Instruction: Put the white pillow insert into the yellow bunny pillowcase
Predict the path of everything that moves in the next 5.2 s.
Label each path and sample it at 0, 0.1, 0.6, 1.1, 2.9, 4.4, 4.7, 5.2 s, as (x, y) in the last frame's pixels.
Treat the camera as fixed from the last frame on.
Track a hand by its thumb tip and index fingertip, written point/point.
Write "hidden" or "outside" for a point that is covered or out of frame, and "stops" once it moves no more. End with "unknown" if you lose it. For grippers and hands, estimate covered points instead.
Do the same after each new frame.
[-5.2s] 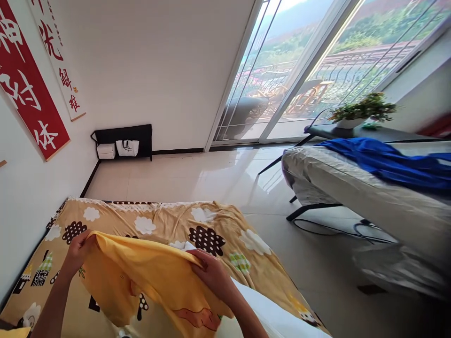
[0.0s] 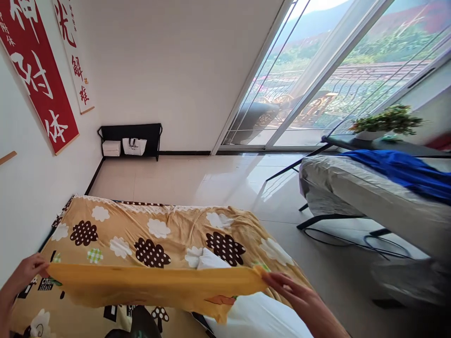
yellow bunny pillowcase: (155, 286) (155, 291) (169, 290) (149, 287) (139, 294) (137, 262) (136, 269) (134, 273)
left hand: (51, 264)/(46, 272) (52, 261)/(48, 270) (65, 270)/(66, 275) (76, 254)/(75, 261) (68, 305)/(63, 304) (109, 246)/(109, 240) (108, 246)/(109, 240) (108, 243)/(106, 237)

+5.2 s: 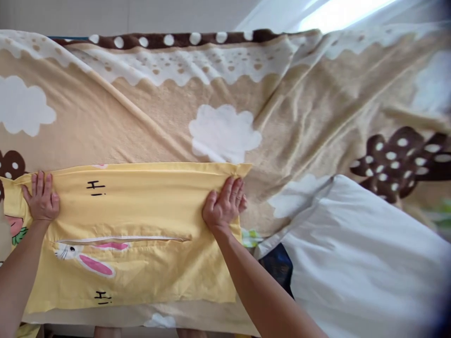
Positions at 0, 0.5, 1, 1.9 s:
yellow bunny pillowcase: (130, 237) (150, 241) (133, 228) (139, 220)
left hand: (57, 191)/(48, 174) (52, 234)/(31, 220) (40, 285)/(20, 278) (125, 271)/(125, 276)
right hand: (210, 190)/(230, 176) (206, 216)/(225, 199) (225, 291)/(237, 279) (124, 232)/(117, 216)

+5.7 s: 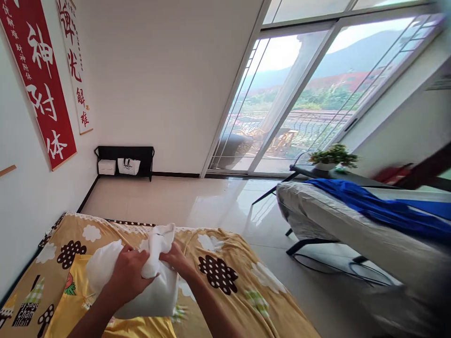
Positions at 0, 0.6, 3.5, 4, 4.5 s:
yellow bunny pillowcase: (88, 305) (88, 305) (88, 305) (111, 264) (114, 260)
white pillow insert: (144, 282) (178, 298) hidden (157, 304) (154, 299)
right hand: (158, 250)/(153, 236) (172, 243)/(174, 250) unknown

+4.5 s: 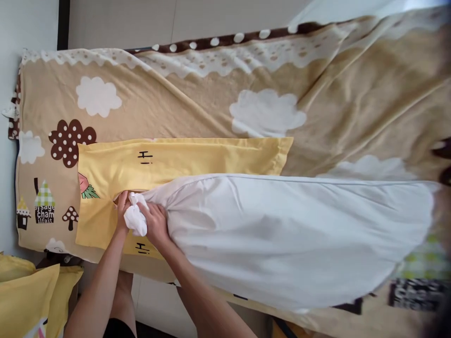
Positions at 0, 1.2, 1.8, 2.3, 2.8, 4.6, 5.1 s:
yellow bunny pillowcase: (151, 174) (167, 165) (187, 169) (160, 180) (150, 177) hidden (140, 191)
white pillow insert: (282, 239) (261, 228) (245, 240) (239, 225) (232, 210) (237, 233) (236, 245)
left hand: (130, 197)/(132, 192) (127, 221)/(113, 211) (129, 194)/(127, 182) (150, 212)/(152, 210) (137, 221)/(129, 205) unknown
right hand: (140, 213)/(135, 204) (119, 221)/(112, 213) (175, 222)/(163, 200) unknown

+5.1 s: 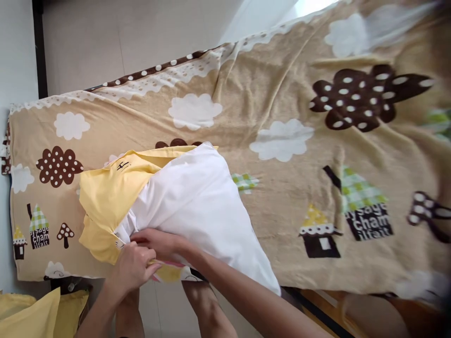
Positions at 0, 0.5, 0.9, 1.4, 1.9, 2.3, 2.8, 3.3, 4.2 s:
yellow bunny pillowcase: (120, 192) (123, 203) (160, 180) (160, 180) (160, 180) (160, 180) (155, 194) (179, 190) (181, 199)
white pillow insert: (194, 214) (185, 217) (176, 221) (168, 232) (175, 224) (165, 229) (137, 249) (157, 231) hidden
left hand: (153, 261)/(149, 263) (174, 293)/(169, 298) (131, 275)/(136, 261) (164, 210)/(173, 181) (195, 237)/(218, 200) (166, 235)/(173, 227) (131, 253)/(137, 248) (185, 206)/(189, 193) unknown

